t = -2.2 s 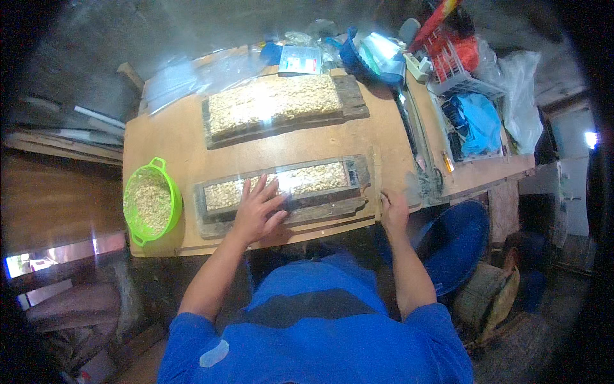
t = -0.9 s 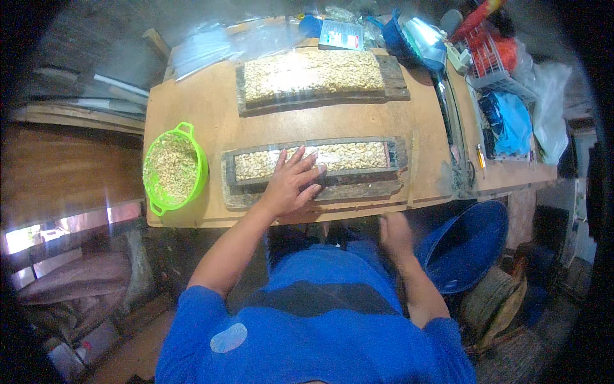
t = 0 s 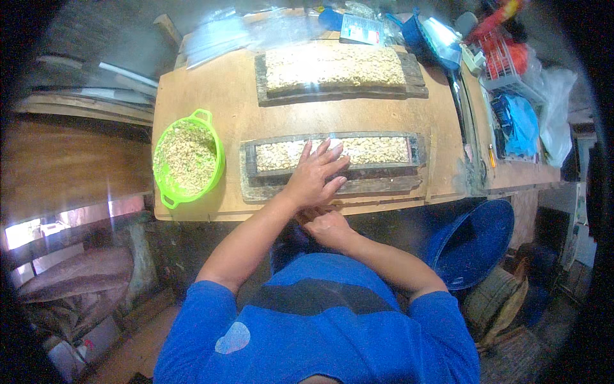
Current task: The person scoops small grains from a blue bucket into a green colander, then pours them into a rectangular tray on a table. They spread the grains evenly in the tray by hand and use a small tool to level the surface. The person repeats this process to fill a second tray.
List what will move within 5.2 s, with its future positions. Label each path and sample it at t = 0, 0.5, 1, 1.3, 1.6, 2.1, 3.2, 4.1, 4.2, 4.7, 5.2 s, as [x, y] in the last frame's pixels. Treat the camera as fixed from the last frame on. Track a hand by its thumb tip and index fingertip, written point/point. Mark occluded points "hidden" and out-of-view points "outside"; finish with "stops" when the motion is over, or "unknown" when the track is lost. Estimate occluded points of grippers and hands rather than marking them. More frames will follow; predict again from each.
small dark curved tool: [485, 171] [485, 171] [485, 171] [485, 171] [481, 166] hidden [386, 158] [365, 156] [372, 157] [390, 160] [418, 166]
left hand: [341, 180]/[347, 158] [337, 180]/[345, 159] [331, 180]/[339, 159] [329, 180]/[336, 159] [329, 179]/[336, 159] [329, 178]/[337, 158] [336, 181]/[340, 161] [338, 181]/[339, 162] [340, 180]/[340, 158] [337, 181]/[339, 165] [381, 185]/[387, 163]
right hand: [314, 231]/[314, 231] [351, 226]/[352, 220] [399, 271]/[395, 263] [464, 210]/[466, 208] [481, 172]/[483, 173] [475, 178]/[475, 177] [391, 169]/[393, 161] [373, 165]/[375, 158] [379, 168]/[381, 161] [395, 172]/[396, 166] [418, 178]/[419, 174]

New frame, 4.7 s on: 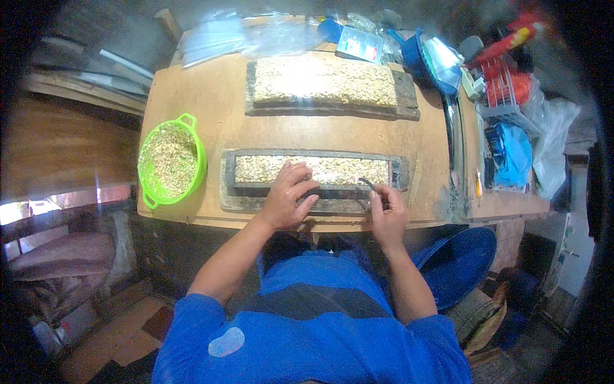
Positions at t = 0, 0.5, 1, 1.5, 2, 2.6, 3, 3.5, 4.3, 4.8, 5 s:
small dark curved tool: [368, 183] [397, 191] [386, 183] [378, 182] [377, 180] [344, 180] [359, 181] [305, 176] [290, 176] [278, 177] [267, 175]
left hand: [314, 199]/[317, 183] [359, 206]/[367, 185] [358, 209]/[367, 188] [338, 207]/[345, 187] [331, 207]/[339, 185] [319, 205]/[326, 183] [297, 206]/[304, 182] [287, 207]/[289, 185] [269, 208]/[272, 183] [266, 208]/[268, 183] [266, 209]/[267, 183]
right hand: [374, 195]/[376, 189] [398, 202]/[400, 198] [387, 192]/[389, 185] [381, 192]/[383, 186] [380, 191]/[382, 185] [350, 189]/[352, 182] [367, 191]/[369, 186] [316, 184]/[318, 179] [300, 186]/[304, 180] [290, 186]/[293, 180] [280, 184]/[282, 178]

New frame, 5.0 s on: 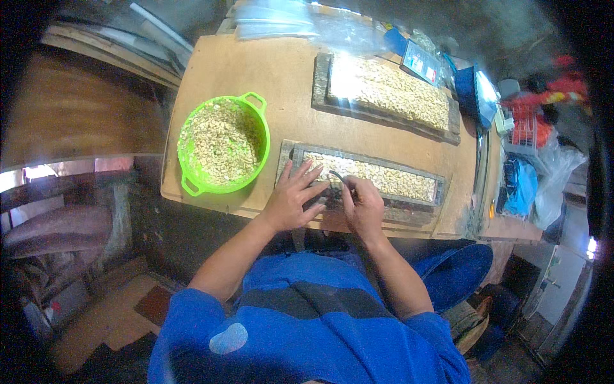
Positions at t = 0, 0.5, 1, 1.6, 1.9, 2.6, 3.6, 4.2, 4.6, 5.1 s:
small dark curved tool: [339, 177] [348, 175] [325, 174] [336, 173] [331, 164] [350, 170] [429, 188] [453, 212] [479, 215] [456, 190]
right hand: [344, 186]/[348, 180] [353, 187]/[356, 181] [331, 183]/[334, 178] [341, 183]/[344, 177] [337, 174]/[340, 169] [356, 179]/[359, 174] [432, 196]/[434, 191] [453, 221]/[454, 218] [478, 221]/[480, 220] [457, 197]/[456, 196]

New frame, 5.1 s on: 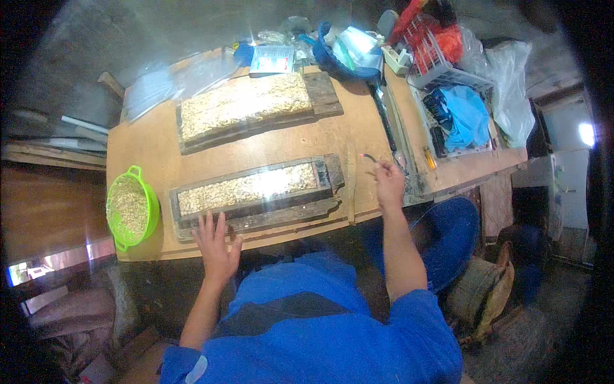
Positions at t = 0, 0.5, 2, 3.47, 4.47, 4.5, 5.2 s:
small dark curved tool: [371, 158] [333, 156] hidden [328, 161] stops
rectangular wooden mold frame: [251, 192] [251, 192] [247, 196] [254, 214] stops
left hand: [238, 238]/[221, 213] [234, 247]/[216, 224] [185, 227]/[170, 213] [195, 244]/[181, 232] [203, 288]/[193, 278] [203, 290]/[193, 280] [194, 303]/[188, 298]
right hand: [376, 165]/[377, 164] [340, 163]/[344, 164] [346, 185]/[347, 173] [343, 209]/[345, 199] [257, 103]/[260, 91] [247, 100]/[250, 87] [177, 87]/[179, 78]

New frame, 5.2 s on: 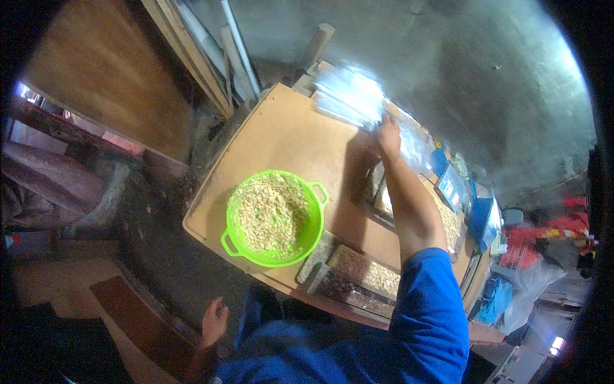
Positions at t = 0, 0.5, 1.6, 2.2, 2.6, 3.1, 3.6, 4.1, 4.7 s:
clear plastic sheet: hidden [405, 137] [515, 137] [403, 334] [395, 344] [391, 348] [402, 347] [381, 364] [396, 330]
left hand: [226, 309]/[219, 298] [221, 314]/[215, 307] [252, 311]/[246, 295] [388, 383]/[397, 332] [391, 341]/[395, 335] [387, 343]/[394, 335] [378, 334]/[374, 299] [374, 367]/[376, 362] [333, 326]/[350, 324]
right hand: [376, 125]/[382, 118] [401, 142]/[403, 141] [526, 140]/[525, 136] [402, 355]/[406, 351] [391, 360]/[398, 349] [402, 341]/[393, 328] [434, 347]/[434, 345] [392, 369]/[394, 361] [428, 348]/[438, 338]

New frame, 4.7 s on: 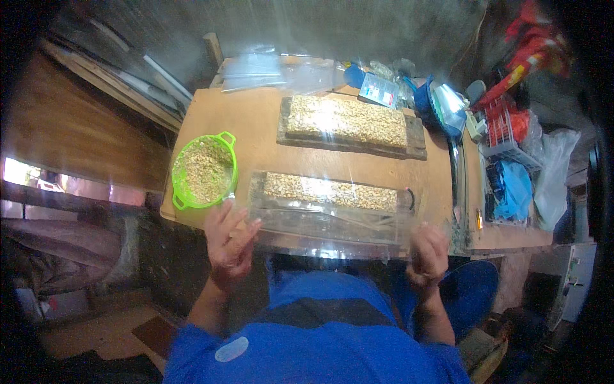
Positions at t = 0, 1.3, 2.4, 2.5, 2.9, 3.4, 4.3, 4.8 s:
left hand: [254, 235]/[258, 223] [277, 251]/[270, 222] [287, 239]/[275, 215] [288, 238]/[275, 214] [289, 234]/[275, 213] [275, 241]/[260, 214] [266, 241]/[255, 215] [266, 242]/[254, 217]
right hand: [408, 249]/[412, 230] [362, 264]/[378, 240] [354, 242]/[368, 225] [355, 240]/[371, 224] [353, 235]/[366, 222] [314, 245]/[319, 228] [269, 239]/[270, 218] [280, 237]/[293, 229]

